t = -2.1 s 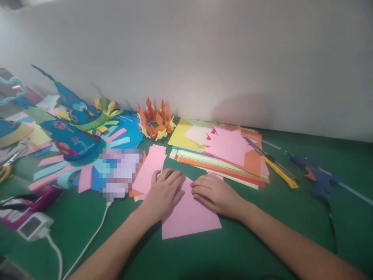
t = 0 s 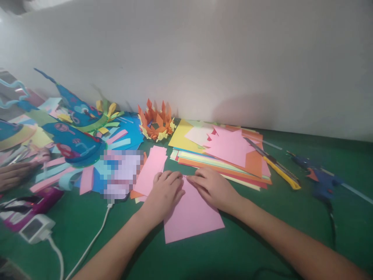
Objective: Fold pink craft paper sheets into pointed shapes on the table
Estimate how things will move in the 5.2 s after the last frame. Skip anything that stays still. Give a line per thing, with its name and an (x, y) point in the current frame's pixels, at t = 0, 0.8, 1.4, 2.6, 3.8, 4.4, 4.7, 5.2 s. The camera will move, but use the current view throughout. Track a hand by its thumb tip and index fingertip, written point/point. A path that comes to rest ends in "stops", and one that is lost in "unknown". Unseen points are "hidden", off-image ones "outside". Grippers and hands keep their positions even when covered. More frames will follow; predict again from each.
left hand: (183, 188)/(183, 185) (182, 186)/(183, 176) (180, 186)/(179, 174) (181, 187)/(184, 181) (185, 195)/(183, 177) (169, 179)/(170, 170) (170, 181)/(171, 184) (173, 184)/(177, 189)
right hand: (194, 182)/(188, 180) (194, 182)/(188, 179) (195, 183)/(188, 180) (196, 197)/(197, 200) (194, 191)/(187, 189) (202, 193)/(192, 192) (197, 190)/(187, 185) (201, 193)/(184, 181)

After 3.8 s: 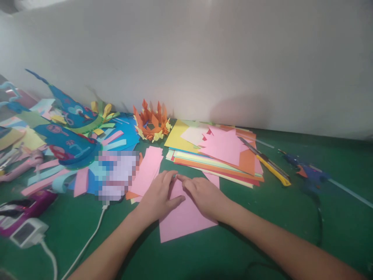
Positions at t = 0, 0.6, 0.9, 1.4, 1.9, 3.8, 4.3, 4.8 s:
left hand: (181, 194)/(179, 177) (165, 179)/(166, 170) (166, 181)/(167, 184) (169, 184)/(173, 189) (168, 186)/(173, 189) (167, 187)/(174, 190) (168, 186)/(175, 189) (163, 188)/(176, 187)
right hand: (190, 191)/(184, 189) (197, 192)/(188, 192) (193, 189)/(183, 185) (196, 193)/(180, 181) (196, 192)/(178, 178) (196, 191)/(179, 176) stops

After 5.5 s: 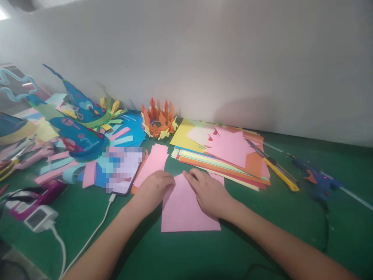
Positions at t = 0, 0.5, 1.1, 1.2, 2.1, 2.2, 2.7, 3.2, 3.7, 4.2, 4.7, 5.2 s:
pink paper sheet: (190, 203) (190, 204) (190, 204) (190, 204) (190, 204) (190, 204) (191, 207) (190, 211) (190, 166) (192, 168) (189, 173) (185, 183)
left hand: (171, 182)/(174, 189) (172, 183)/(172, 181) (175, 189)/(183, 189) (181, 194)/(185, 189) (178, 185)/(186, 182) (179, 185)/(187, 183) (180, 195)/(184, 194) (184, 205)/(182, 196) (175, 170)/(177, 168) (188, 180)/(185, 170) (179, 202)/(190, 201) (189, 207)/(189, 212)
right hand: (200, 190)/(185, 174) (200, 190)/(185, 174) (200, 189)/(186, 175) (200, 189)/(186, 176) (199, 189)/(189, 181) (200, 188)/(189, 181) (198, 184)/(192, 181) (198, 185)/(193, 169) (211, 168)/(216, 152) (196, 185)/(189, 180) (199, 190)/(191, 189) (200, 195)/(194, 199)

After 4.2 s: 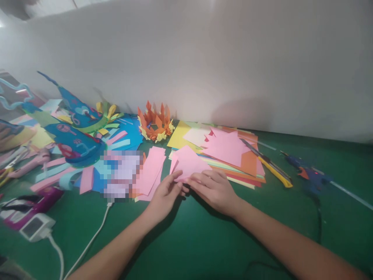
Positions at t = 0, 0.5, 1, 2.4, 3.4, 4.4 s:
pink paper sheet: (189, 169) (186, 174) (183, 184) (186, 193) (186, 198) (186, 197)
left hand: (185, 182)/(183, 172) (177, 203)/(188, 202) (188, 208)/(187, 213) (198, 213)/(199, 208) (195, 215)/(187, 177) (195, 215)/(188, 177)
right hand: (193, 186)/(187, 181) (196, 190)/(189, 190) (198, 195)/(192, 199) (200, 176)/(197, 162) (194, 193)/(189, 191) (194, 198)/(188, 191)

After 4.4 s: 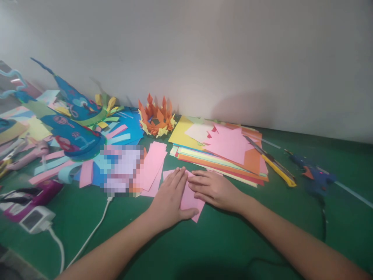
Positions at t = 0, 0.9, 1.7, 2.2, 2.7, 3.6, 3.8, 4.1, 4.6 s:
pink paper sheet: (186, 194) (187, 194) (187, 194) (187, 194) (187, 194) (190, 196) (189, 200) (191, 201) (192, 205)
left hand: (195, 211)/(190, 174) (197, 211)/(190, 175) (197, 211)/(191, 176) (197, 211)/(190, 180) (196, 211)/(190, 180) (181, 182)/(175, 164) (178, 180)/(175, 163) (180, 182)/(175, 179) (178, 181)/(175, 184)
right hand: (195, 195)/(188, 187) (194, 195)/(188, 188) (195, 192)/(189, 189) (197, 191)/(191, 187) (205, 189)/(198, 190) (198, 199)/(191, 190) (198, 205)/(190, 195) (199, 205)/(188, 198) (201, 206)/(184, 209)

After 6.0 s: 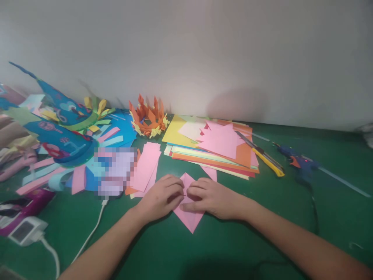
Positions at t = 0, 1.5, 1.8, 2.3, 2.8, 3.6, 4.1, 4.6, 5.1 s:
pink paper sheet: (190, 203) (190, 205) (190, 206) (191, 206) (191, 207) (191, 208) (194, 213) stops
left hand: (183, 196)/(185, 199) (187, 204)/(190, 204) (191, 218)/(188, 207) (184, 202)/(191, 203) (182, 200)/(187, 205) (184, 201)/(188, 204) (189, 205)/(196, 202) (187, 205)/(195, 189) (188, 205)/(193, 191)
right hand: (196, 204)/(181, 208) (198, 208)/(192, 206) (201, 219)/(191, 204) (200, 212)/(191, 205) (201, 212)/(191, 204) (204, 213)/(192, 208) (202, 215)/(192, 209) stops

